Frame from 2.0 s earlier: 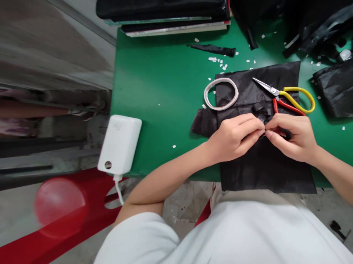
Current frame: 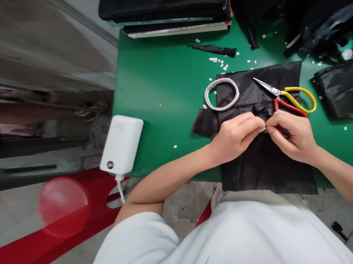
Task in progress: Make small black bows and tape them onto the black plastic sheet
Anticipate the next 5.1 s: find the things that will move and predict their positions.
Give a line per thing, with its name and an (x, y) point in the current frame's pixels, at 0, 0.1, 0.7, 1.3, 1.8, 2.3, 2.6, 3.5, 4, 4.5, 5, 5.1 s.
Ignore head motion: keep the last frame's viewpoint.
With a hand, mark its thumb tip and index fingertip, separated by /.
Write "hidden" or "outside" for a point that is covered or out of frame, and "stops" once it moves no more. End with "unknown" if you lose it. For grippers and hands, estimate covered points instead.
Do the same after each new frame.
black ribbon strip for a bow: (266, 129) (266, 129) (265, 129) (265, 129) (265, 130) (269, 127) (270, 127) (273, 126) (267, 132) (269, 127) stops
left hand: (263, 128)/(263, 133) (263, 129)/(263, 133) (263, 130)/(264, 132) (262, 131)/(265, 132) (261, 129)/(263, 133) (250, 110)/(249, 117) (239, 108)/(246, 107) (266, 136)/(273, 132) (267, 137)/(270, 136) (268, 130)/(254, 137) (272, 130)/(256, 136) (273, 131)/(256, 136)
right hand: (269, 127)/(268, 136) (269, 128)/(268, 136) (268, 127)/(270, 138) (269, 127)/(271, 139) (270, 127)/(272, 138) (273, 125)/(274, 133) (274, 125)/(274, 133) (281, 115)/(282, 125) (277, 119)/(280, 128) (274, 126)/(276, 134) (271, 126)/(268, 134) (270, 127)/(266, 134)

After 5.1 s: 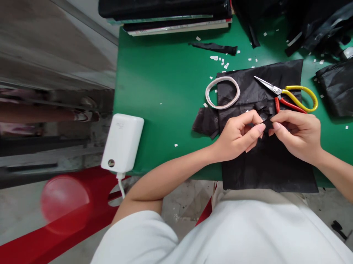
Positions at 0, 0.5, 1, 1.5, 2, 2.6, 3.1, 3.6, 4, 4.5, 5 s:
scissors with yellow and red handles: (286, 95) (286, 95) (286, 95) (286, 95) (286, 95) (285, 95) (286, 95) (292, 91) (292, 97) (286, 101) (284, 102)
white tape roll: (223, 92) (223, 92) (223, 92) (223, 92) (223, 92) (223, 92) (223, 91) (234, 81) (234, 76) (236, 82) (243, 84)
black ribbon strip for a bow: (268, 125) (268, 127) (265, 126) (265, 126) (265, 119) (255, 113) (252, 117) (252, 117) (252, 117) hidden hidden
left hand: (274, 129)/(257, 134) (273, 131)/(254, 136) (267, 131)/(255, 137) (268, 125)/(258, 135) (263, 119)/(256, 123) (252, 116)/(254, 113) (232, 107)/(234, 98) (234, 97)/(234, 95) (243, 98)/(241, 72) (247, 102)/(243, 87) (245, 109)/(252, 98)
right hand: (271, 125)/(268, 132) (276, 127)/(269, 138) (267, 127)/(271, 136) (269, 124)/(272, 134) (271, 118)/(270, 127) (291, 106)/(284, 96) (290, 108)/(290, 91) (295, 105)/(294, 93) (274, 110)/(297, 101) (270, 117)/(288, 99) (279, 111)/(284, 98)

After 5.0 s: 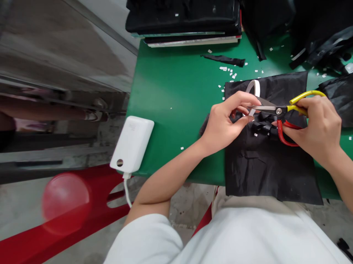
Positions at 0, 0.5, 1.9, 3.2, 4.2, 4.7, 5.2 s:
scissors with yellow and red handles: (288, 112) (288, 113) (292, 105) stops
white tape roll: (252, 96) (252, 98) (226, 101) stops
left hand: (251, 117)/(258, 108) (252, 116)/(261, 108) (257, 116)/(259, 120) (275, 134)/(262, 122) (277, 136)/(258, 125) (277, 137)/(258, 128) (278, 138)/(259, 128)
right hand: (283, 120)/(288, 108) (285, 120)/(291, 114) (282, 123)/(281, 115) (272, 131)/(276, 128) (272, 133)/(265, 131) (269, 137)/(264, 135) (270, 137)/(264, 137)

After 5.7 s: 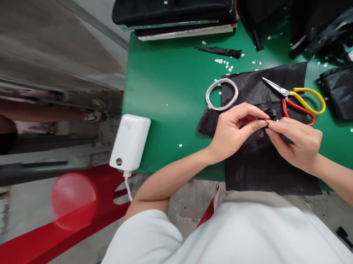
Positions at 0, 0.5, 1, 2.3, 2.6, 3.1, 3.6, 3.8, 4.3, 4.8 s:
left hand: (274, 124)/(268, 122) (273, 126)/(267, 126) (277, 129)/(269, 127) (268, 128)/(269, 130) (267, 129)/(268, 131) (268, 128)/(268, 130) (276, 130)/(265, 126) (268, 127)/(264, 124) (269, 129)/(264, 135) (266, 131)/(266, 138)
right hand: (268, 130)/(260, 130) (267, 127)/(271, 133) (273, 124)/(275, 132) (271, 128)/(271, 133) (272, 128)/(271, 136) (274, 126)/(272, 132) (272, 126)/(274, 133) (272, 126)/(273, 133) (272, 128)/(273, 137) (271, 130)/(269, 138)

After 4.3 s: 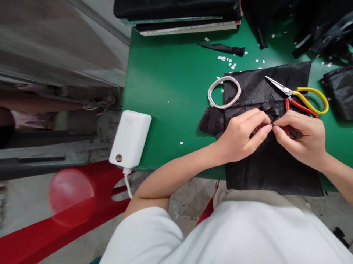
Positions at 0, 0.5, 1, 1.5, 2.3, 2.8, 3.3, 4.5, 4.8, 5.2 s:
left hand: (272, 128)/(267, 133) (270, 130)/(268, 137) (270, 131)/(267, 138) (272, 131)/(265, 139) (273, 131)/(266, 141) (271, 131)/(266, 141) (270, 131)/(264, 141) (260, 131)/(263, 137) (268, 127)/(263, 135) (269, 132)/(265, 137)

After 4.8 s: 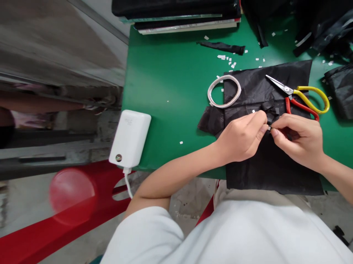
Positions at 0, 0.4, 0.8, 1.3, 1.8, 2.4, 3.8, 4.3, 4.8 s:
black ribbon strip for a bow: (270, 129) (271, 129) (270, 130) (270, 130) (270, 130) (270, 130) (273, 131) (279, 127) (278, 126)
left hand: (268, 126)/(263, 134) (269, 132)/(265, 136) (269, 132)/(265, 137) (269, 132)/(267, 140) (268, 131)/(267, 140) (268, 130)/(265, 138) (271, 129)/(266, 139) (240, 94)/(238, 103) (235, 98)/(238, 101)
right hand: (273, 130)/(273, 137) (274, 130)/(274, 138) (274, 130)/(273, 139) (274, 131)/(272, 139) (273, 132)/(272, 141) (274, 130)/(274, 138) (274, 132)/(277, 139) (280, 125)/(283, 134) (280, 124)/(283, 134)

